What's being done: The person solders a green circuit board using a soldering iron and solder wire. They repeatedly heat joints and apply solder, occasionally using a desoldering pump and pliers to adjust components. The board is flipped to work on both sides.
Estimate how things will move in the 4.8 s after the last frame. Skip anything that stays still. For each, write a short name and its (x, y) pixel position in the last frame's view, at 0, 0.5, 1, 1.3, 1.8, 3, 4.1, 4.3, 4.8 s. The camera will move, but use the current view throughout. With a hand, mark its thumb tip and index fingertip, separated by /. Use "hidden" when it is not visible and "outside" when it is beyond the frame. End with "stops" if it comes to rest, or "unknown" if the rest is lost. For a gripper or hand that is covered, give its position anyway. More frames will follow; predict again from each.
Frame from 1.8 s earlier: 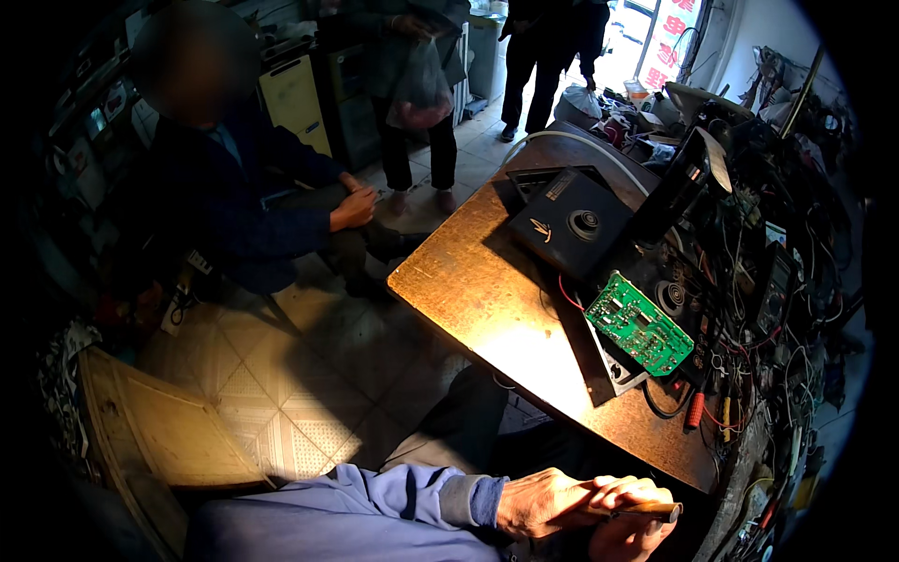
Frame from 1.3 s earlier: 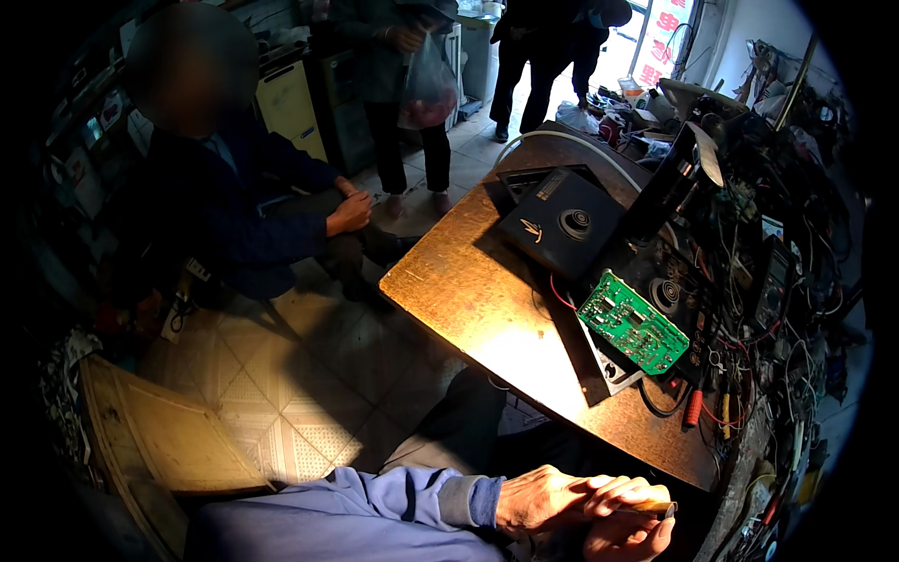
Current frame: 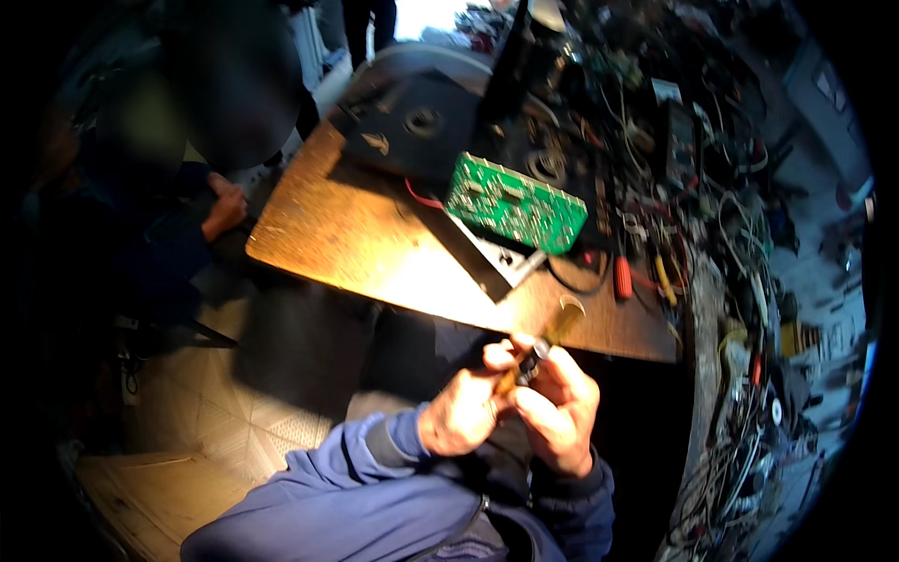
gold desoldering pump: (523, 370) (539, 353) (556, 377) (607, 383) (696, 227) (658, 195) (657, 199) (658, 192) (650, 200)
green circuit board: (515, 205) (515, 205) (515, 205) (515, 205) (515, 205) (518, 207) (528, 217) (534, 216) (540, 218)
left hand: (521, 396)/(527, 385) (521, 399)/(527, 401) (533, 409)/(538, 395) (542, 406)/(545, 367) (439, 92)/(431, 89) (454, 171)/(452, 158) (487, 245)/(514, 179) (504, 249)/(533, 181) (500, 239)/(538, 182)
right hand: (520, 394)/(517, 342) (522, 382)/(522, 349) (545, 386)/(541, 367) (631, 382)/(618, 358) (741, 187)/(723, 182) (645, 200)/(648, 193) (654, 208)/(664, 188) (656, 210)/(668, 190) (648, 207)/(659, 193)

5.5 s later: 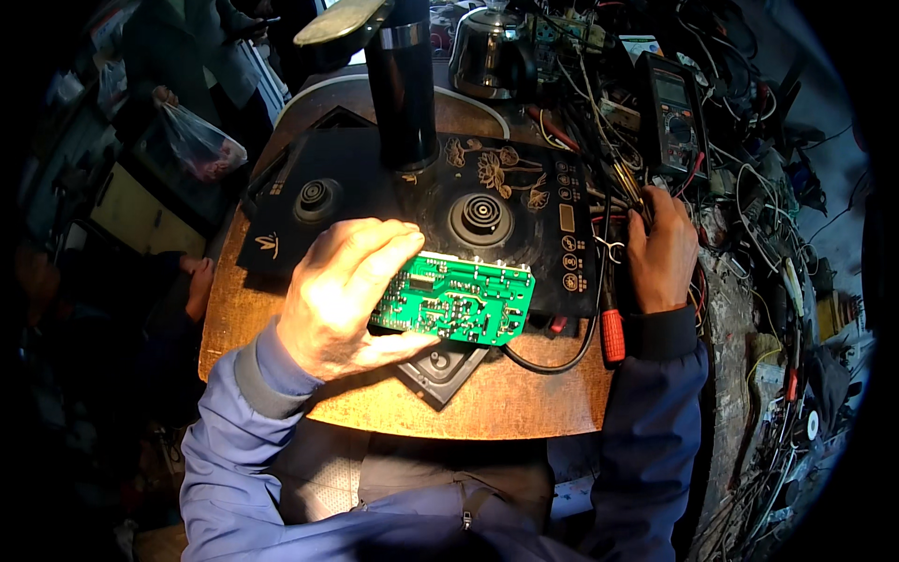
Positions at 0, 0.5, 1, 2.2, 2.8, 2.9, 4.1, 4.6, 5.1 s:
gold desoldering pump: (634, 197) (627, 192) (628, 191) (657, 248) stops
green circuit board: (452, 299) (451, 306) (458, 327) (468, 338) (432, 321) (443, 330) (443, 332) (452, 329) (447, 404)
small flat screwdriver: hidden hidden hidden hidden hidden hidden hidden (691, 237) (630, 306)
left hand: (419, 323)/(420, 237) (424, 333)/(419, 252) (421, 336)/(405, 273) (417, 327)/(394, 262) (396, 332)/(351, 254) (388, 317)/(374, 251) (426, 334)/(412, 261) (438, 312)/(444, 252) (411, 362)/(408, 356)
right hand: (640, 212)/(652, 189) (635, 212)/(647, 192) (633, 207)/(646, 196) (666, 407)/(682, 397) (789, 192)/(793, 179) (826, 192)/(832, 177) unknown

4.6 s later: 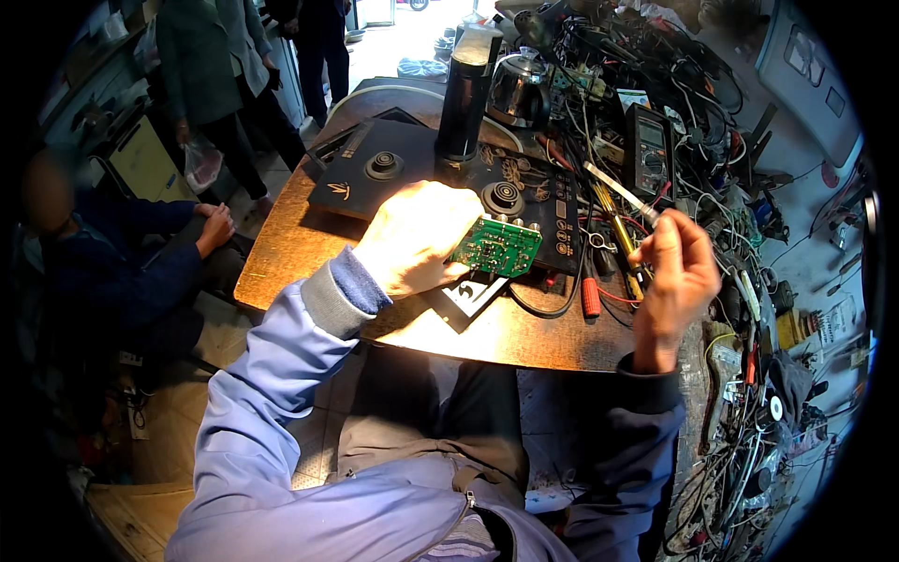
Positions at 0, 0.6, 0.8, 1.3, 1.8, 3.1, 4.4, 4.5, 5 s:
green circuit board: (487, 246) (473, 277) (457, 287) stops
small flat screwdriver: (639, 208) (602, 274) (594, 278) (567, 311) (549, 320) (548, 312) (542, 326) (540, 324) (536, 331)
left hand: (462, 259)/(479, 208) (444, 286)/(450, 269) (445, 324)/(443, 311) (459, 323)/(474, 277) (452, 322)/(482, 284) (453, 323)/(483, 285) stops
right hand: (671, 221)/(668, 213) (627, 292)/(623, 285) (623, 296)/(621, 289) (592, 310)/(588, 307) (568, 333)/(573, 321) (571, 328)/(571, 313) (558, 339)/(560, 325) (556, 339)/(558, 325) (550, 345)/(550, 326)

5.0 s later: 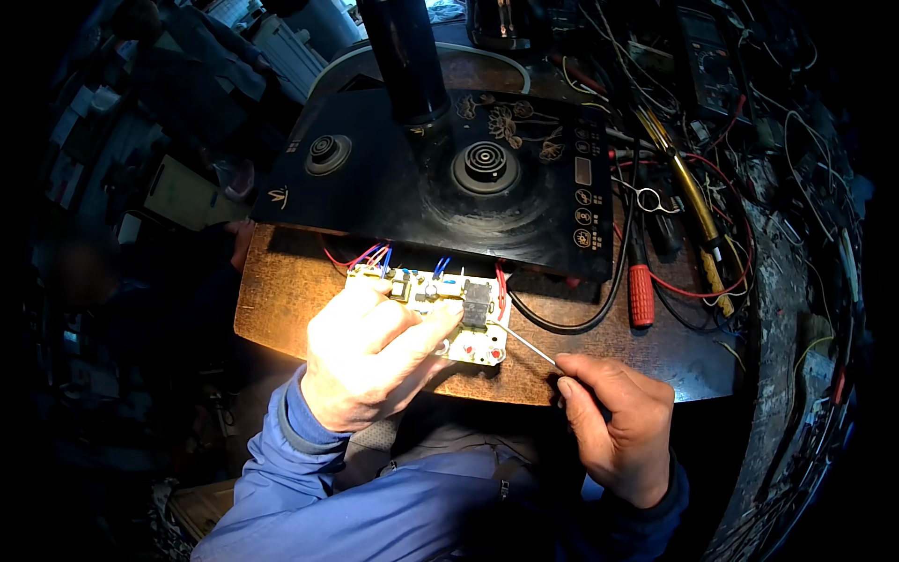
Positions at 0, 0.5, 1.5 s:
small flat screwdriver: (549, 361) (548, 355) (572, 403)
left hand: (445, 351)/(459, 306) (436, 344)/(465, 317) (441, 345)/(435, 307)
right hand: (570, 382)/(571, 354) (564, 376)/(566, 351) (586, 431)/(599, 409)

